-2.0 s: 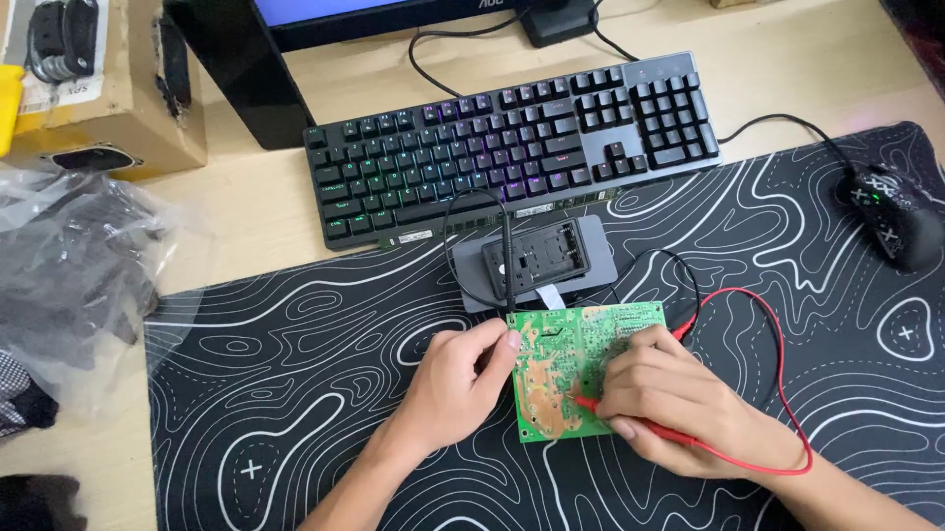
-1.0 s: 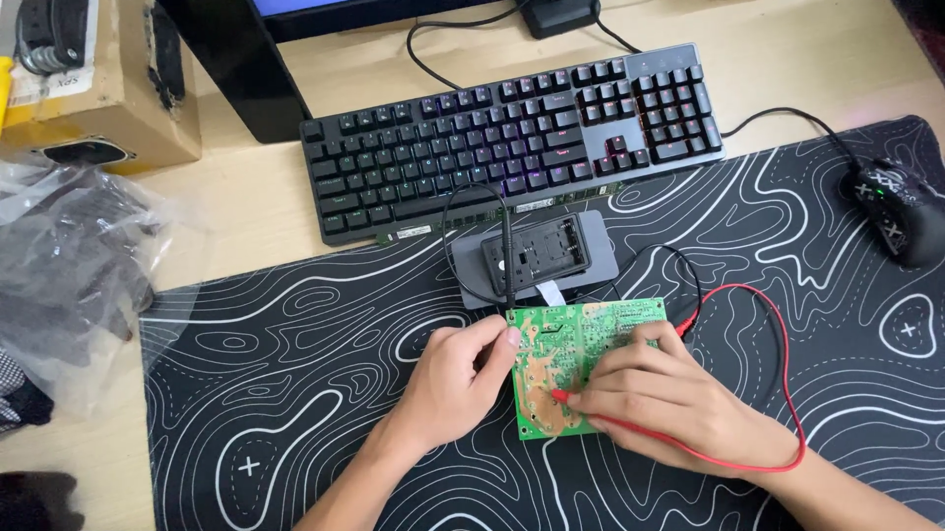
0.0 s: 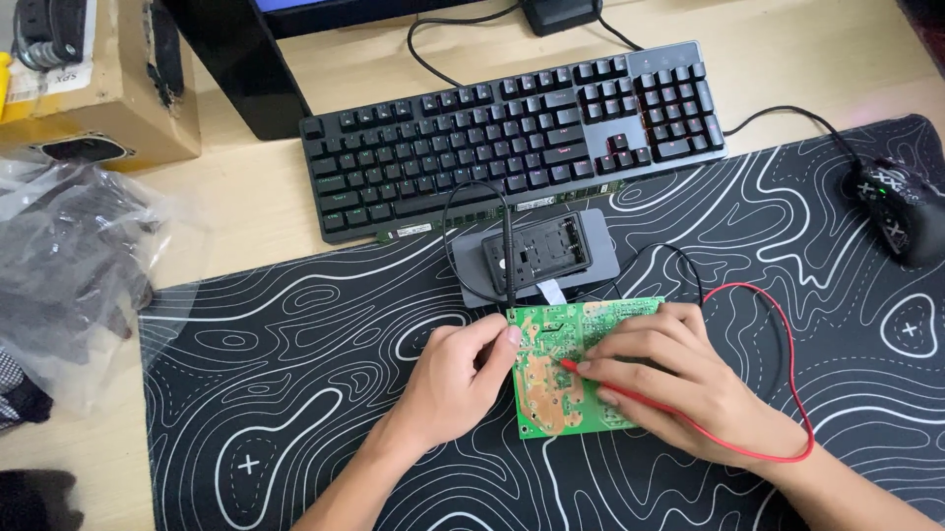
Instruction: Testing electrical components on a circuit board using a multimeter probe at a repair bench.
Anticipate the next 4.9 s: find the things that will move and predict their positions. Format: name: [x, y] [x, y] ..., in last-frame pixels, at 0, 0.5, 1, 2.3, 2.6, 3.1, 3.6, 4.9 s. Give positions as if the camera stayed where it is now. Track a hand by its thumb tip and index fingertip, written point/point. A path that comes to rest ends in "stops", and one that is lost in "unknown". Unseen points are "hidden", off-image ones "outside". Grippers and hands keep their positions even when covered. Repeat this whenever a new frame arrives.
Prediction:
red multimeter probe: [617, 388] [630, 373] [649, 358] [672, 353] [679, 356] [684, 357] [668, 370] [629, 391]
right hand: [607, 394]/[584, 370] [614, 381]/[597, 355] [629, 363]/[617, 347] [647, 350]/[640, 344] [654, 350]/[647, 348] [657, 350]/[651, 351] [640, 366]/[634, 360] [606, 396]/[593, 378]

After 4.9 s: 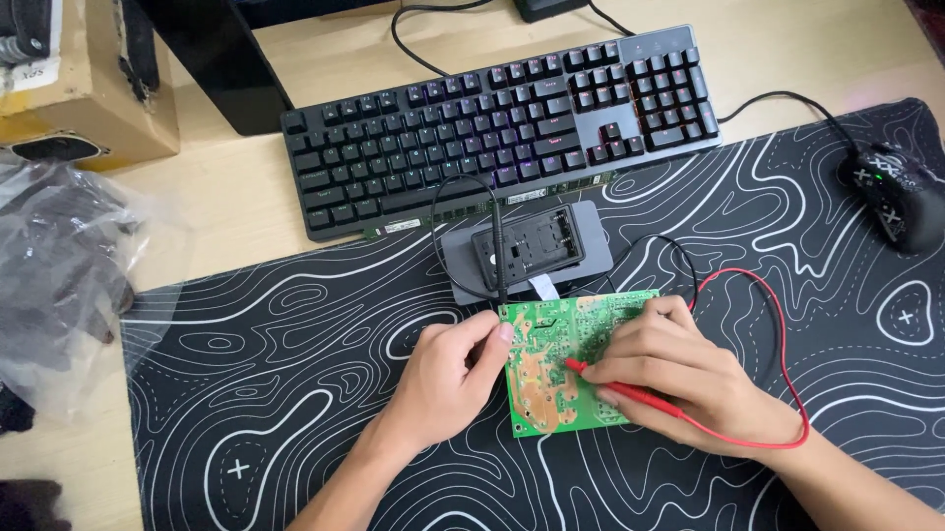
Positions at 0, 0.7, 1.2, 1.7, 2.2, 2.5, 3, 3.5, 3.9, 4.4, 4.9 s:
red multimeter probe: [623, 388] [623, 387] [619, 383] [623, 375] [633, 365] [635, 364] [642, 361] [648, 354] [659, 342] [672, 330] [684, 320]
right hand: [600, 394]/[586, 376] [612, 399]/[583, 379] [608, 394]/[579, 373] [614, 383]/[585, 369] [621, 372]/[596, 358] [624, 372]/[600, 356] [628, 367]/[602, 353] [635, 358]/[609, 353] [645, 343]/[622, 342] [660, 329]/[637, 330] [670, 316]/[649, 322]

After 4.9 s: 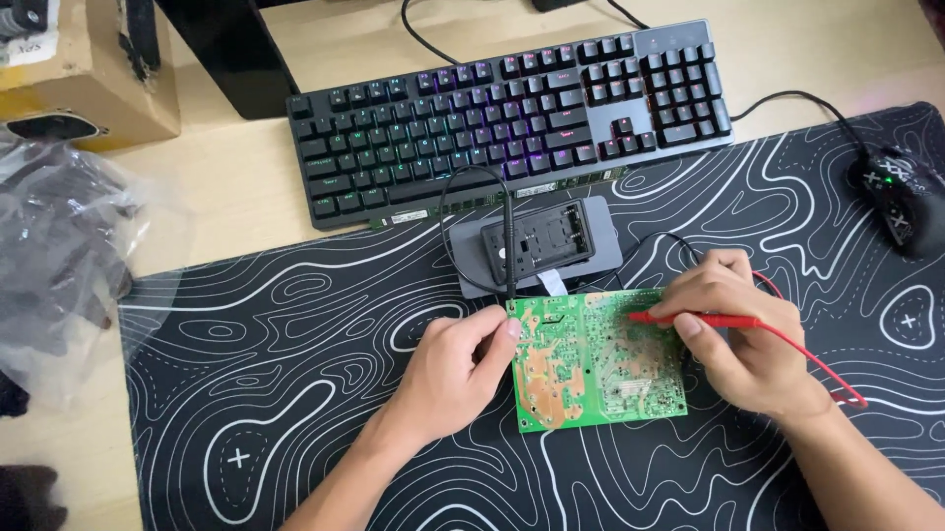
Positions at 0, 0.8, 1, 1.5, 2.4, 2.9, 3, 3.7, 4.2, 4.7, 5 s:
red multimeter probe: [694, 319] [699, 309] [692, 316] [698, 322] [707, 326] [713, 327] [712, 329] [709, 333] [710, 333] [702, 338] [701, 343]

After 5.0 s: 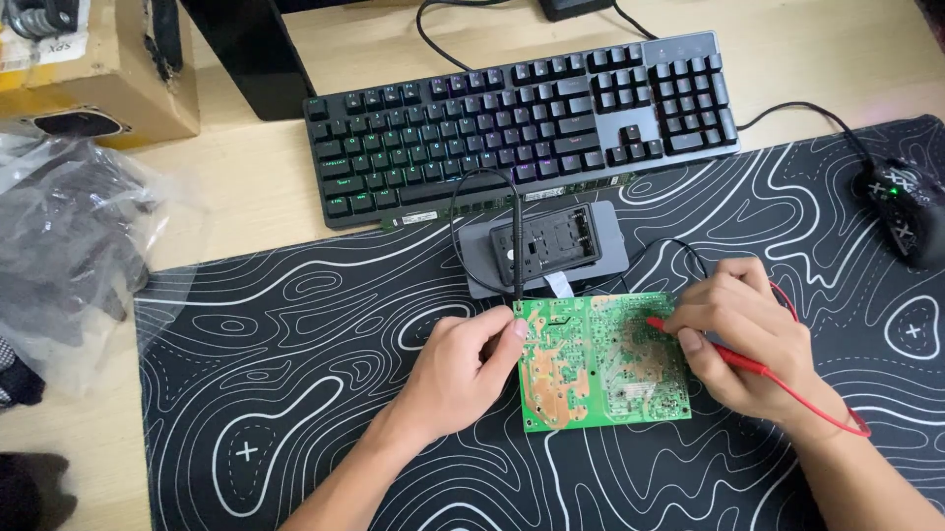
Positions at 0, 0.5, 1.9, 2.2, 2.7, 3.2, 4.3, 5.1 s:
red multimeter probe: [707, 347] [699, 371] [698, 376] [708, 360] [706, 360] [708, 358] [711, 347] [675, 373]
left hand: [522, 327]/[490, 362] [523, 327]/[491, 362] [521, 326]/[491, 360] [520, 326]/[488, 359] [521, 326]/[489, 359] [521, 326]/[490, 361] [521, 326]/[487, 360] [519, 326]/[508, 367]
right hand: [688, 329]/[668, 332] [680, 358]/[664, 363] [681, 355]/[662, 368] [688, 339]/[673, 352] [686, 340]/[669, 353] [690, 338]/[671, 351] [696, 331]/[673, 337] [652, 362]/[630, 364]

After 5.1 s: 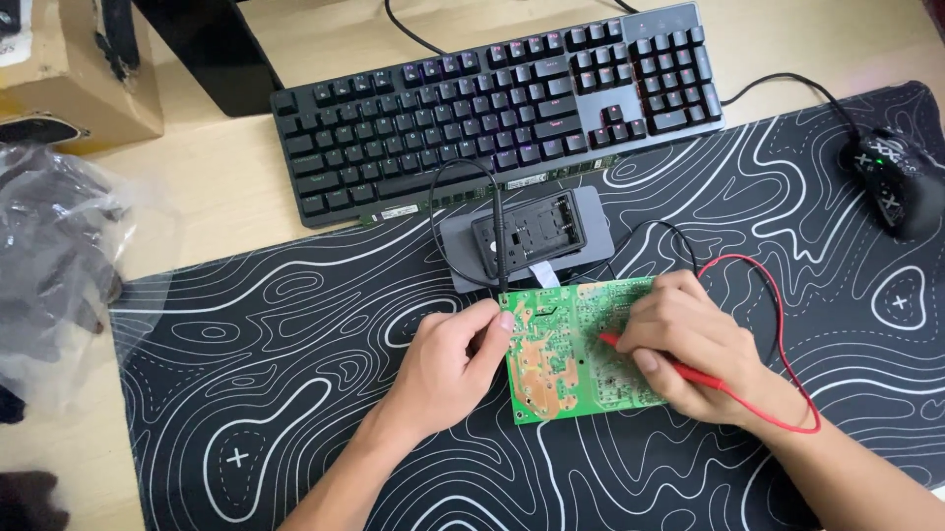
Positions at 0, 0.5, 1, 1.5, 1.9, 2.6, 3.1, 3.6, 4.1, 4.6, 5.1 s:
red multimeter probe: [661, 361] [623, 384] [619, 376] [668, 342] [688, 327] [683, 338] [658, 350] [661, 346] [678, 328] [700, 316] [702, 313]
left hand: [505, 319]/[496, 360] [507, 319]/[476, 356] stops
right hand: [638, 351]/[617, 353] [601, 390]/[585, 373] [600, 383]/[578, 361] [650, 335]/[632, 335] [668, 318]/[652, 325] [662, 327]/[643, 332] [636, 347]/[619, 342] [635, 343]/[625, 338] [656, 321]/[639, 324] [679, 302]/[664, 317] [681, 298]/[670, 313]

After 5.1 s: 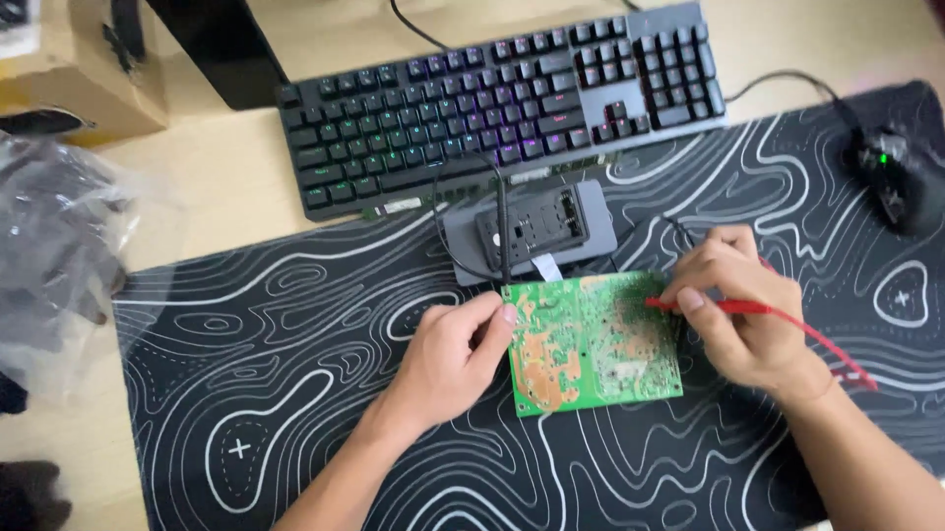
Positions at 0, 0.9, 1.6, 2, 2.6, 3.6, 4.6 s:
red multimeter probe: [707, 305] [719, 279] [699, 272] [710, 263] [718, 269] [704, 281] [679, 335]
right hand: [686, 290]/[674, 306] [696, 258]/[678, 278] [677, 254]/[659, 273] [691, 246]/[671, 270] [694, 250]/[679, 275] [682, 268]/[665, 292] [653, 322]/[646, 316]

